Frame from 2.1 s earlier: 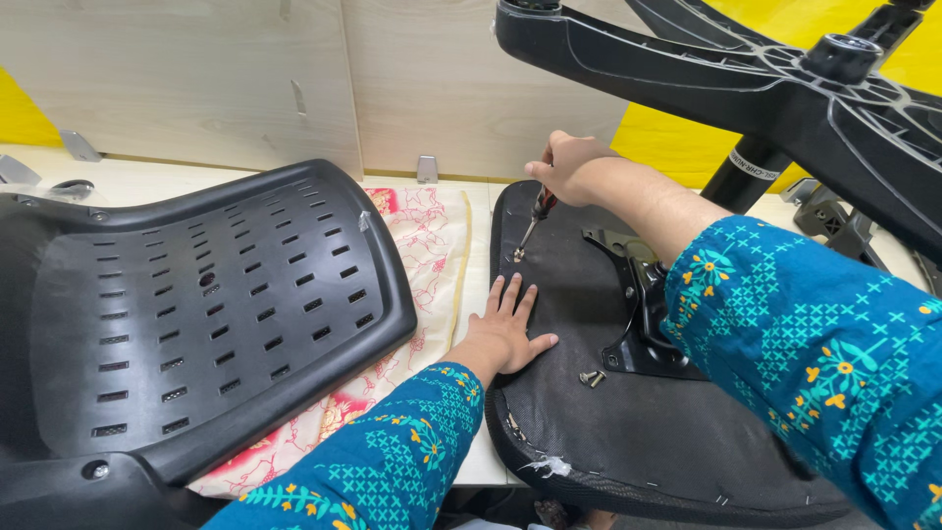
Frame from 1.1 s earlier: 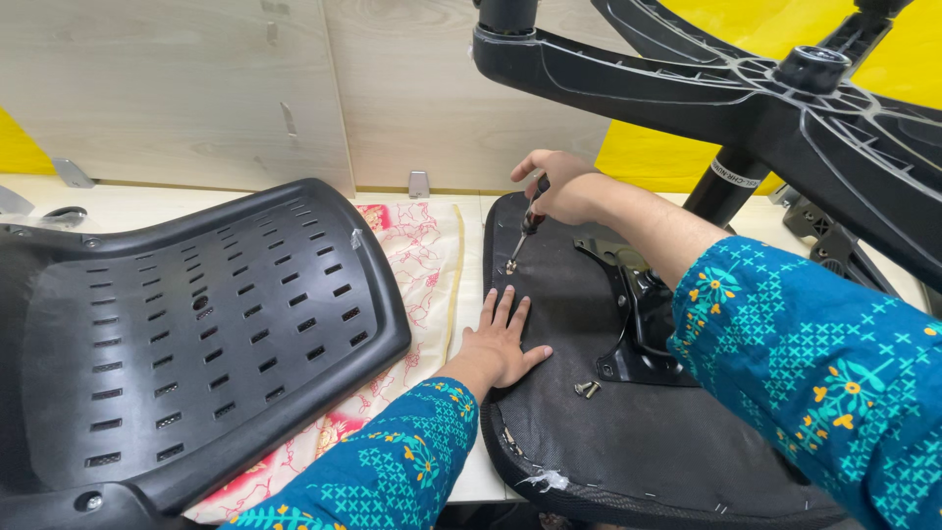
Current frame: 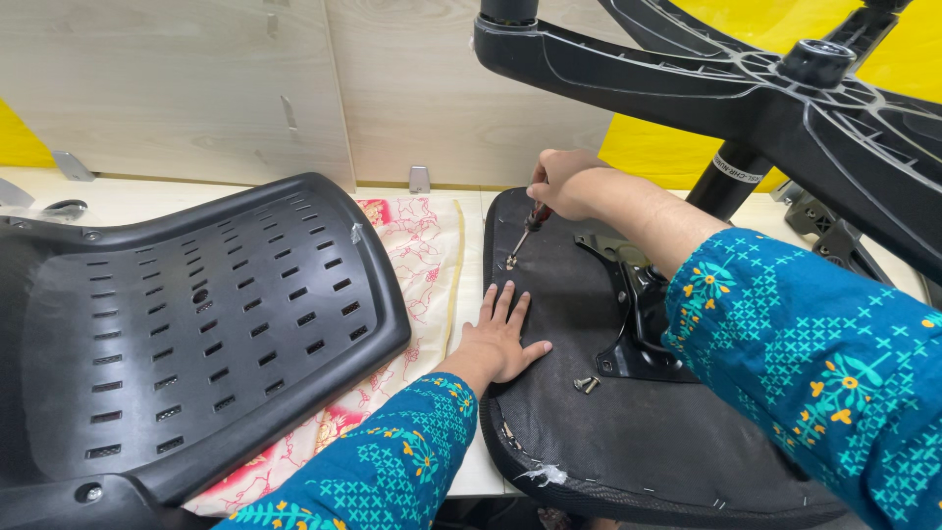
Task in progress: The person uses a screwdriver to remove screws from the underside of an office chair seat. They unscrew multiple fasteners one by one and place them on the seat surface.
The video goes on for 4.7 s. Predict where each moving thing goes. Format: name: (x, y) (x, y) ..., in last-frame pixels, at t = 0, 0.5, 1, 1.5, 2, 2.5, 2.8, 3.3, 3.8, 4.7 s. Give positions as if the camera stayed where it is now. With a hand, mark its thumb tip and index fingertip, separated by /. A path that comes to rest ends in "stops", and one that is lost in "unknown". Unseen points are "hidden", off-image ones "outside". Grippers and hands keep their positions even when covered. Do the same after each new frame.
red and black handled screwdriver: (534, 216) (527, 217) (528, 211) (526, 207) (524, 204) (524, 204) (526, 205) (524, 200) (531, 199) (521, 198)
right hand: (533, 194)/(539, 179) (510, 197)/(525, 177) (527, 190)/(525, 172) (521, 177)/(518, 163) (509, 162)/(516, 157) (524, 163)/(523, 139) (513, 161)/(522, 141) (524, 161)/(533, 137) (542, 145)/(545, 139) (519, 148)/(528, 147)

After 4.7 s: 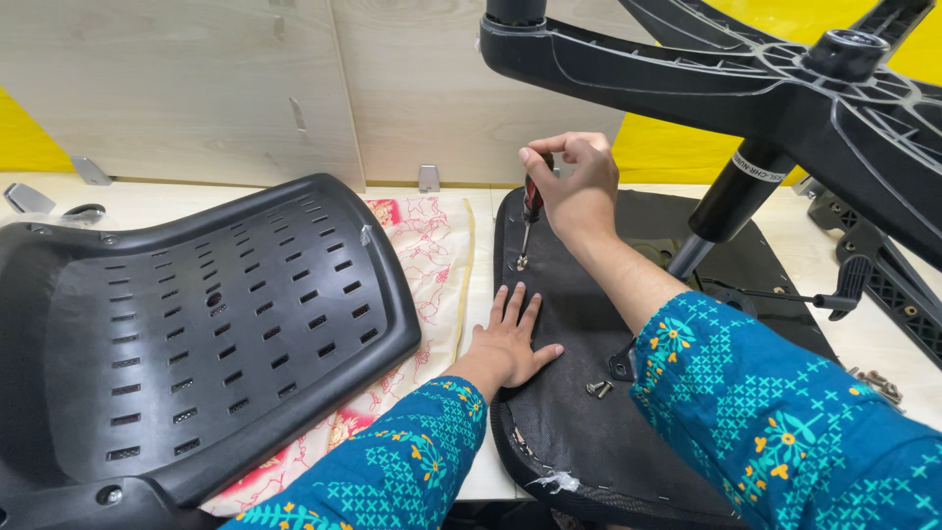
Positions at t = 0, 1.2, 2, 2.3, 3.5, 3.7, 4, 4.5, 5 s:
right hand: (530, 153)/(539, 151) (533, 162)/(543, 155) (547, 168)/(558, 160) (539, 170)/(540, 161) (528, 171)/(537, 171) (544, 168)/(549, 160) (543, 167)/(555, 165) (531, 168)/(545, 162) (555, 167)/(553, 155)

